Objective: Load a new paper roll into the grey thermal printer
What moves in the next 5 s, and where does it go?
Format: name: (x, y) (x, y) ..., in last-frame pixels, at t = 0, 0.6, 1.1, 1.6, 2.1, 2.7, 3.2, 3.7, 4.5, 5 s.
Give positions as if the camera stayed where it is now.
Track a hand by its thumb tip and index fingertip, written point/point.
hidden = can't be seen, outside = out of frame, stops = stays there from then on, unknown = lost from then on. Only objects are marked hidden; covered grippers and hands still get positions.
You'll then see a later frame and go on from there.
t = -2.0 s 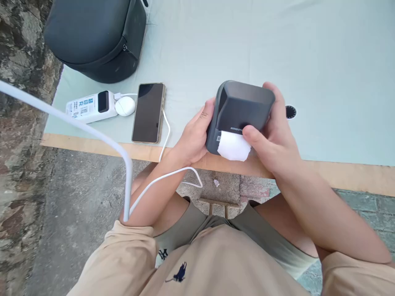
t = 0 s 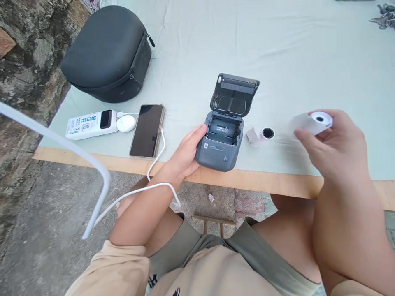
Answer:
grey thermal printer: (222, 136) (221, 135) (222, 135) (226, 135) (227, 136) (224, 134) (229, 140) (228, 142) (246, 147) (243, 151)
paper roll with wide black core: (263, 135) (263, 135) (273, 129) (260, 124) (226, 130) (223, 139) (230, 147) hidden hidden hidden
left hand: (207, 117)/(215, 133) (205, 119)/(216, 130) (208, 119)/(217, 127) (214, 123)/(219, 125) (215, 125)/(220, 125) (225, 149)/(214, 125) (229, 158)/(222, 125) (226, 149)/(221, 125) (166, 118)/(173, 117) (124, 161)/(120, 158)

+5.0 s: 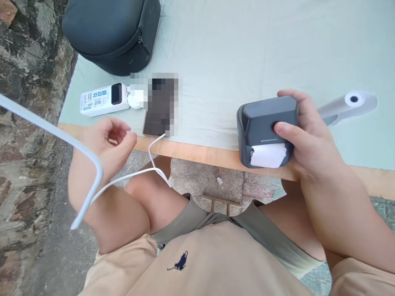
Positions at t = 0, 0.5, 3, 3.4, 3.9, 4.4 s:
left hand: (137, 137)/(133, 134) (167, 153)/(172, 155) (122, 102)/(140, 104) (154, 126)/(144, 114) (161, 144)/(141, 116) (166, 137)/(151, 122)

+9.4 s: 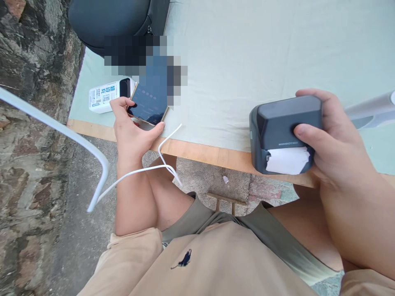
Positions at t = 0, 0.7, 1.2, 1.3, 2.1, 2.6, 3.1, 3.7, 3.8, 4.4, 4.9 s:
left hand: (161, 126)/(135, 108) (160, 127)/(138, 110) (163, 126)/(152, 120) (164, 127)/(153, 120) (161, 127)/(138, 105) (162, 125)/(135, 104) (165, 127)/(140, 90) (165, 128)/(146, 82) (164, 128)/(140, 77) (165, 128)/(149, 86) (164, 128)/(143, 83)

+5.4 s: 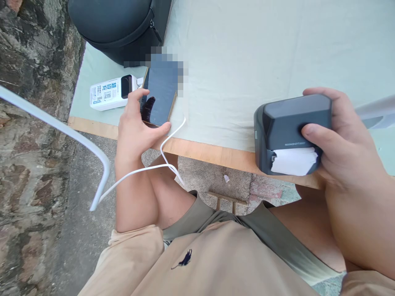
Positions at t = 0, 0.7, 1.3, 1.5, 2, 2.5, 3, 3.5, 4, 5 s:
left hand: (167, 127)/(153, 93) (167, 126)/(145, 90) (167, 125)/(142, 89) (167, 125)/(142, 87) (167, 125)/(147, 97) (165, 125)/(154, 98) (165, 124)/(148, 93) (167, 125)/(145, 107) (166, 124)/(144, 104) (166, 126)/(158, 108)

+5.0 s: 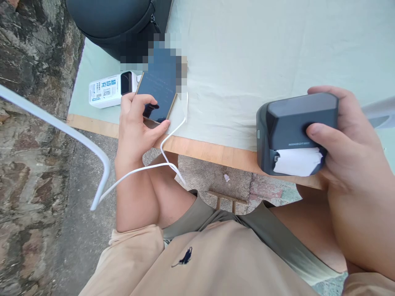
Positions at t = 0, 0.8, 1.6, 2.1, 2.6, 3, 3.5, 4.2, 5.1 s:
black smartphone: (157, 86) (157, 85) (157, 85) (157, 85) (159, 85) (157, 85) (158, 88) (158, 87) (155, 105)
left hand: (166, 124)/(158, 106) (169, 128)/(142, 83) (168, 125)/(143, 87) (170, 127)/(135, 86) (170, 126)/(152, 101) (171, 128)/(135, 81) (143, 105)/(125, 87) (132, 100)/(126, 92) (131, 114)/(134, 99)

